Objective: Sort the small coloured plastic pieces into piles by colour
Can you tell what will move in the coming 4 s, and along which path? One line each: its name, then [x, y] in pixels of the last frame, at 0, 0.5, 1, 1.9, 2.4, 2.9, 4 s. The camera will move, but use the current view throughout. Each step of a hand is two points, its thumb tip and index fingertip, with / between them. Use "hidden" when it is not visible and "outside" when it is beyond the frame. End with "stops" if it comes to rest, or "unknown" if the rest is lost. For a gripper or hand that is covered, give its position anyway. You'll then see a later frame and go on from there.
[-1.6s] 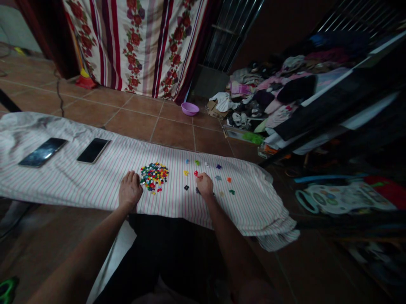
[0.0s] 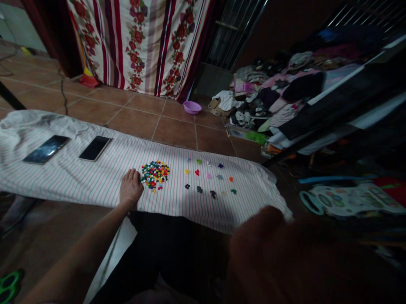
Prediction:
small red plastic piece: hidden hidden hidden [163, 187] [185, 176] [201, 173] [199, 172]

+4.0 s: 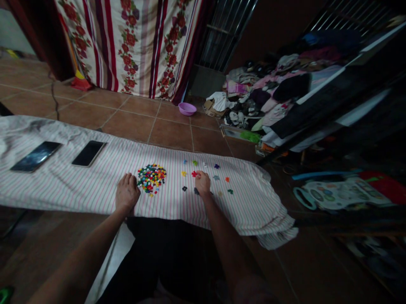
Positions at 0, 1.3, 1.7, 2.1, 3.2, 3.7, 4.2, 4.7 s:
small red plastic piece: hidden [157, 190] [161, 191] [173, 185] [196, 175] [196, 175] [196, 175] hidden
right hand: [199, 177]/[195, 173] [157, 195]/[155, 195] [161, 194]/[160, 194] [175, 189]/[171, 187] [198, 179]/[195, 175] [199, 178]/[196, 173] [199, 178]/[195, 173] [176, 179]/[171, 177]

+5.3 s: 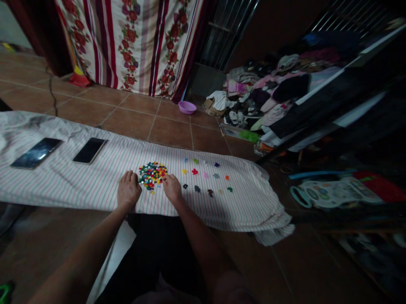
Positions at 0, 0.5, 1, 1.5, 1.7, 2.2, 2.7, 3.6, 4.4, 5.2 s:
small black plastic piece: [163, 179] [164, 182] [180, 182] [185, 182] [185, 182] [186, 182] hidden hidden hidden hidden
small black plastic piece: hidden hidden hidden hidden hidden hidden hidden [162, 180] [163, 185] [187, 188]
right hand: [165, 181]/[162, 180] [167, 186]/[164, 185] [181, 184]/[178, 184] [188, 186]/[182, 182] [188, 187]/[183, 181] [189, 188]/[183, 180] [182, 183]/[176, 178] [163, 182]/[159, 179] [166, 189]/[162, 187] [188, 192]/[187, 186]

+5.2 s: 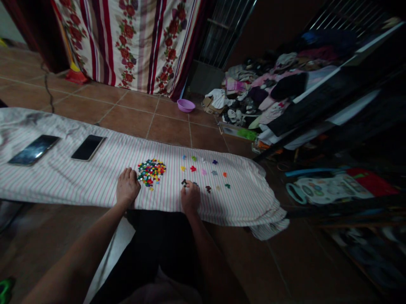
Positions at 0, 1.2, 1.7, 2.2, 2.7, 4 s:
right hand: [186, 189]/[185, 183] [182, 184]/[181, 178] [182, 183]/[181, 179] [182, 184]/[181, 178] [178, 182]/[175, 178] [164, 186]/[161, 184]

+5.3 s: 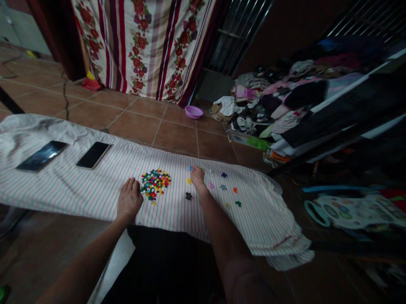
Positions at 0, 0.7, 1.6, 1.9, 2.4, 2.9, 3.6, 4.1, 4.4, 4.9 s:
small black plastic piece: hidden hidden hidden [165, 187] [165, 191] [170, 204] [186, 201] [190, 196] stops
right hand: [193, 172]/[190, 168] [190, 173]/[186, 168] [167, 190]/[163, 188] [166, 189]/[164, 189] [166, 195]/[164, 193] [171, 206]/[168, 204] [187, 208]/[185, 201] [192, 199]/[189, 196] stops

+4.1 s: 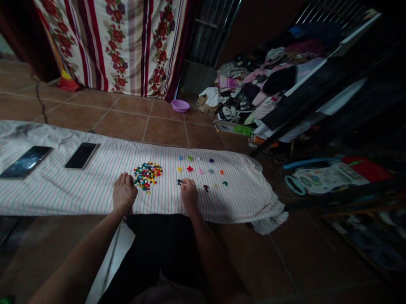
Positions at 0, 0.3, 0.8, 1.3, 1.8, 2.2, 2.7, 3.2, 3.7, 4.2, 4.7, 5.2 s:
right hand: [184, 184]/[181, 182] [183, 184]/[180, 182] [183, 184]/[180, 182] [181, 185]/[178, 181] [167, 188]/[162, 185] [164, 184]/[159, 178] [165, 177]/[161, 170] [163, 176]/[160, 173] [161, 178]/[159, 175] [159, 180]/[157, 178] stops

